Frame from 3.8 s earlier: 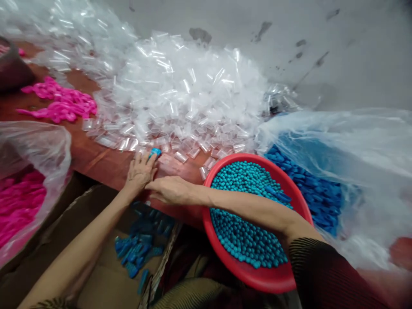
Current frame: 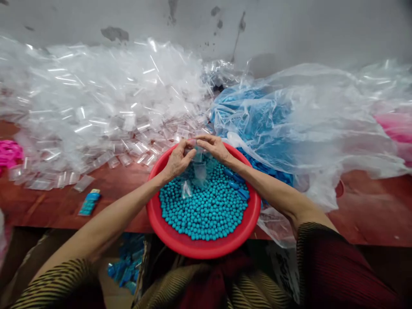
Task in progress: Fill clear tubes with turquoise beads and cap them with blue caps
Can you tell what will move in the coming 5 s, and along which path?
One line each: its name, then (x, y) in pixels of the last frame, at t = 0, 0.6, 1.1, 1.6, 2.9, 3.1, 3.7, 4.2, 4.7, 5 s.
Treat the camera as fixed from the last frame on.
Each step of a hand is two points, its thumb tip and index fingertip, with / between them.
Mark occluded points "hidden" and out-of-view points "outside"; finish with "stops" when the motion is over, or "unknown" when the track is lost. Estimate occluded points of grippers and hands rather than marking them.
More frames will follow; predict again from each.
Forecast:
handful of clear tubes: (196, 163) (195, 174) stops
clear tube: hidden hidden hidden (198, 198) (204, 212) (202, 213) (197, 211) (201, 209) (196, 201) (201, 200)
left hand: (194, 151)/(194, 148) (181, 174)/(186, 169) (190, 191)/(192, 183) (204, 203)/(202, 196) (207, 225)/(210, 204) (201, 223)/(208, 197) (191, 222)/(196, 195) (199, 200)/(199, 196) (204, 207)/(198, 197) (208, 211)/(204, 197)
right hand: (197, 142)/(192, 142) (212, 167)/(205, 160) (216, 185)/(213, 179) (207, 202)/(202, 198) (213, 216)/(208, 210) (208, 213)/(207, 214) (207, 212)/(200, 210) (204, 206)/(203, 205) (203, 189)/(205, 183) (208, 200)/(204, 194)

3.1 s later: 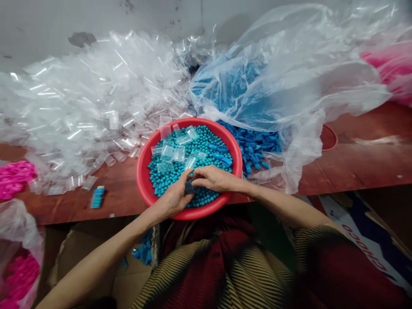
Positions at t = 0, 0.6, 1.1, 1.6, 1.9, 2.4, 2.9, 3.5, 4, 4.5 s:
clear tube: (189, 185) (186, 185) (185, 181) (182, 176) (188, 175) (194, 191) (188, 175) (185, 179) (188, 171) (183, 170)
left hand: (191, 194)/(194, 172) (183, 196)/(184, 172) (179, 172)/(182, 170) (189, 179)/(184, 173) (195, 183)/(191, 172) (197, 197)/(196, 180) (198, 186)/(189, 169) (190, 189)/(184, 170) (197, 175)/(190, 161) (194, 163)/(194, 159)
right hand: (193, 183)/(194, 185) (194, 184)/(189, 184) (188, 178)/(187, 178) (189, 165)/(191, 161) (195, 174)/(192, 171) (200, 156)/(199, 153) (193, 170)/(187, 168) (195, 147)/(192, 152) (194, 146)/(190, 152) (180, 166)/(176, 160)

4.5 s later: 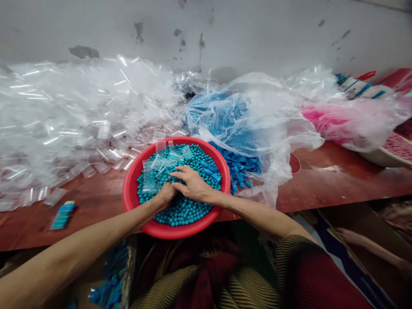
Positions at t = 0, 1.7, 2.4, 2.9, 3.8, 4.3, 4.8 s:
clear tube: (174, 185) (180, 181) (185, 182) (180, 189) (182, 193) (183, 189) (178, 195)
left hand: (187, 179)/(186, 175) (194, 188)/(185, 172) (194, 194)/(184, 169) (182, 195)/(181, 186) (183, 197)/(184, 195) (186, 192)/(187, 188) (181, 191)/(180, 189)

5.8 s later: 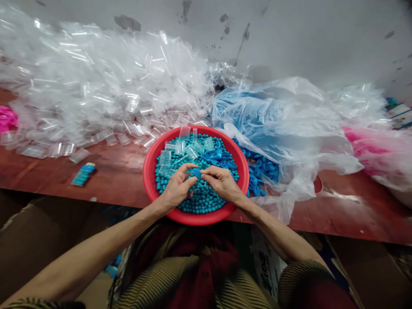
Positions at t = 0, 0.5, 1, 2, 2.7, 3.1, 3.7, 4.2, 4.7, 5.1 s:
clear tube: (192, 182) (193, 182) (193, 186) (122, 175) (125, 179) stops
clear tube: hidden hidden hidden hidden (188, 172) (196, 180) (199, 178) (198, 181) stops
blue cap: (196, 173) (195, 173) (194, 176) (126, 169) (123, 173) stops
blue cap: hidden hidden hidden hidden hidden hidden (211, 158) (212, 179) (206, 180) (207, 170)
left hand: (200, 178)/(199, 168) (201, 179)/(199, 168) (200, 183)/(202, 170) (131, 168)/(124, 155) (192, 173)/(189, 168) (197, 184)/(198, 182) (206, 184)/(202, 177) (205, 181)/(198, 177) (207, 185)/(198, 180) (208, 184)/(199, 179)
right hand: (201, 175)/(197, 177) (207, 174)/(203, 161) (186, 199)/(191, 159) (208, 171)/(206, 165) (199, 173)/(194, 170) (213, 184)/(214, 176) (213, 166)/(213, 165) (219, 182)/(221, 179) (214, 183)/(211, 181) (205, 175)/(206, 175)

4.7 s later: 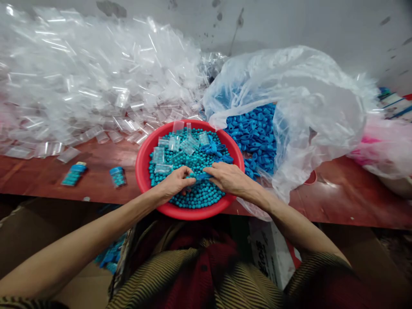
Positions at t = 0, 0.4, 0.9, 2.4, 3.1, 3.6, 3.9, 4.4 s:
clear tube: (191, 179) (188, 179) (187, 175) (181, 177) (184, 177) (185, 179) (132, 164) (81, 146)
blue cap: (202, 176) (200, 165) (203, 170) (187, 168) (188, 168) (187, 171) (142, 160) (94, 146)
left hand: (201, 181)/(193, 176) (202, 179)/(194, 174) (200, 175)/(192, 172) (195, 171)/(194, 163) (196, 175)/(195, 161) (197, 174)/(196, 171) (148, 165)/(146, 157) (172, 166)/(173, 160)
right hand: (209, 179)/(206, 177) (199, 171)/(201, 171) (209, 174)/(201, 169) (198, 177)/(193, 171) (182, 192)/(188, 160) (182, 193)/(188, 164) (196, 184)/(196, 161) (196, 167)/(194, 164)

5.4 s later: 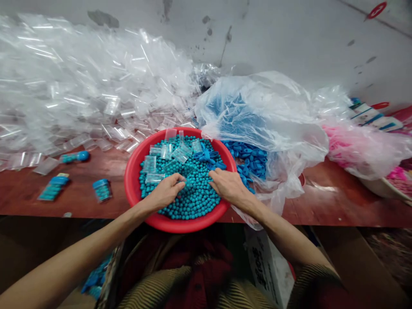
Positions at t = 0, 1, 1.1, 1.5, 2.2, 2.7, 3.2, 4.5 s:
blue cap: (212, 174) (199, 177) (193, 178) (190, 178) (190, 179) (190, 180) (189, 179) (184, 181)
left hand: (188, 184)/(186, 185) (193, 188)/(187, 185) (193, 188)/(187, 185) (192, 186)/(189, 178) (188, 187)/(190, 171) (189, 185)/(191, 169) (189, 187)/(192, 173) (190, 187)/(190, 177)
right hand: (211, 180)/(210, 180) (195, 180)/(197, 175) (193, 180)/(192, 176) (194, 183)/(188, 175) (195, 181)/(192, 188) (195, 182)/(197, 190) (193, 182)/(196, 188) (175, 204)/(182, 171)

